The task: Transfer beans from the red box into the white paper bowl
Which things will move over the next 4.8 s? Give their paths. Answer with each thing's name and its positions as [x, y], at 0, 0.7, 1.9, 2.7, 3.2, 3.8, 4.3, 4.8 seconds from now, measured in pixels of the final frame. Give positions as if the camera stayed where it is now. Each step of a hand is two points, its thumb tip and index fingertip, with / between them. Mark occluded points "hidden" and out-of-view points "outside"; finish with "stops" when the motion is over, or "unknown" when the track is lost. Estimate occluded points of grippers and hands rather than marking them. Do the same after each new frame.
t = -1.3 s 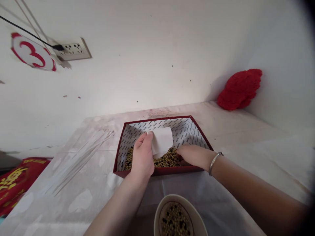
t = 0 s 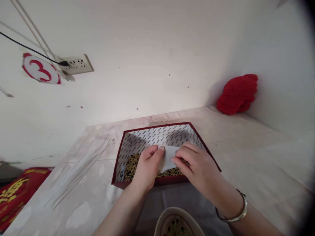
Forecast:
folded white tissue: [168, 158] [172, 163] [170, 163] [168, 165] [164, 153] [160, 149] stops
left hand: [163, 147]/[161, 158] [170, 152]/[166, 164] [170, 152]/[161, 163] [170, 153]/[161, 164] [155, 142]/[156, 149] [150, 141]/[152, 144] [152, 141]/[153, 146] [151, 142]/[153, 148]
right hand: [175, 156]/[179, 163] [174, 158]/[176, 149] [175, 158]/[183, 160] [173, 158]/[175, 161] [175, 233]/[183, 230] [182, 162]/[183, 168] [184, 174]/[180, 173] [183, 166]/[180, 167]

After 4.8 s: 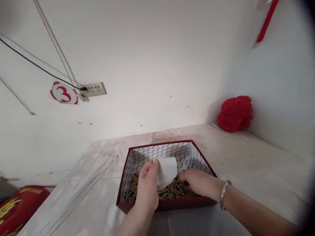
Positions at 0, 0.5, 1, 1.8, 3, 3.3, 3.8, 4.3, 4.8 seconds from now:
folded white tissue: [166, 170] [173, 169] [174, 182] [175, 180] [176, 174] [174, 173] [169, 168] stops
left hand: [157, 160]/[159, 167] [171, 167]/[172, 183] [174, 169]/[169, 185] [175, 170]/[169, 185] [172, 168]/[165, 182] [166, 165]/[165, 177] [161, 161]/[163, 169] [162, 162]/[163, 171] [161, 162]/[162, 172]
right hand: [189, 187]/[186, 189] [177, 176]/[177, 181] [178, 175]/[180, 181] [180, 175]/[182, 181] [184, 189]/[185, 193] outside [189, 184]/[188, 189] [193, 190]/[190, 194] [188, 181]/[187, 184]

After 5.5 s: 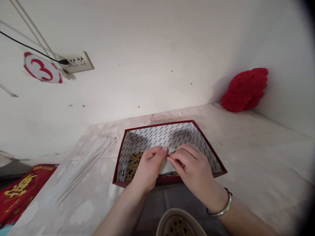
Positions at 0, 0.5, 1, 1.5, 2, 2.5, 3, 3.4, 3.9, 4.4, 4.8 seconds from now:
folded white tissue: [167, 163] [172, 157] [174, 159] [181, 159] [179, 157] [190, 144] [194, 140] [193, 140] stops
left hand: [168, 148]/[162, 161] [163, 145]/[162, 159] [166, 147]/[167, 159] [175, 154]/[174, 161] [173, 152]/[172, 162] [172, 150]/[177, 154] [173, 152]/[178, 153] [154, 154]/[154, 153] [155, 167]/[151, 165] [156, 174]/[153, 168] [155, 159]/[152, 165]
right hand: [172, 155]/[173, 161] [169, 221]/[175, 224] [187, 157]/[185, 138] [185, 152]/[186, 156] [179, 151]/[173, 147] [193, 134]/[183, 133] [200, 130]/[192, 132] [198, 132]/[191, 131] [196, 133]/[191, 130] stops

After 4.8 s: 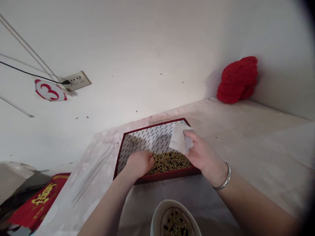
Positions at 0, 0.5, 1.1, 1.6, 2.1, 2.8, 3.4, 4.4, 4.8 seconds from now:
folded white tissue: [181, 138] [178, 140] [170, 154] [173, 155] [172, 155] [170, 158] [172, 144] [178, 136] [190, 126]
left hand: [151, 158]/[150, 164] [145, 148]/[146, 153] [160, 154]/[164, 145] [162, 156]/[167, 146] [163, 156]/[165, 154] [158, 155]/[160, 154] [163, 155]/[164, 154] unknown
right hand: [183, 131]/[181, 129] [178, 134]/[176, 132] [166, 149]/[163, 151] [165, 153]/[166, 150] [165, 151]/[164, 152] [166, 152]/[165, 157] [174, 138]/[173, 142] [181, 130]/[182, 133] [196, 120]/[196, 121]

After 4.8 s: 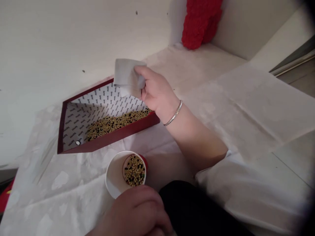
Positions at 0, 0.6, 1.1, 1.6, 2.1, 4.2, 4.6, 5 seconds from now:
folded white tissue: [128, 77] [155, 43] [150, 45] [114, 80] [98, 121] [105, 116] [99, 121] [100, 125]
left hand: [166, 222]/outside [193, 180]/[195, 179] [192, 174]/[192, 184] [126, 187]/[120, 199] [107, 171]/[107, 164] [97, 132]/[97, 132] [84, 130]/[87, 129] [88, 128]/[91, 129]
right hand: [134, 67]/[135, 69] [166, 35]/[166, 39] [158, 37]/[161, 40] [120, 67]/[124, 73] [98, 108]/[98, 111] [106, 108]/[105, 108] [95, 113]/[94, 113] [96, 121]/[96, 126]

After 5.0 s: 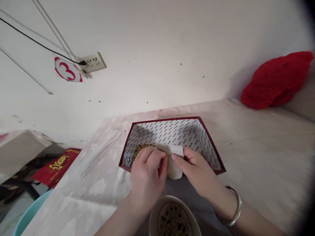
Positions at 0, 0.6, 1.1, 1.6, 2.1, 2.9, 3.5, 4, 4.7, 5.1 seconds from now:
folded white tissue: [173, 159] [171, 160] [169, 159] [169, 161] [168, 160] [171, 164] [169, 166] [178, 151] stops
left hand: [164, 158]/[166, 160] [164, 160]/[167, 163] [162, 201]/[165, 204] [132, 192]/[136, 188] [133, 192]/[136, 195] [163, 164]/[166, 153] [158, 161]/[162, 152] [183, 221]/[188, 217] [150, 158]/[149, 155] [148, 162]/[147, 157]
right hand: [172, 155]/[168, 158] [171, 157]/[171, 164] [172, 157]/[173, 164] [171, 158]/[170, 163] [171, 157]/[169, 162] [171, 160]/[167, 165] [169, 163]/[168, 171] [184, 143]/[180, 146] [184, 142]/[185, 144] [183, 143]/[182, 143]

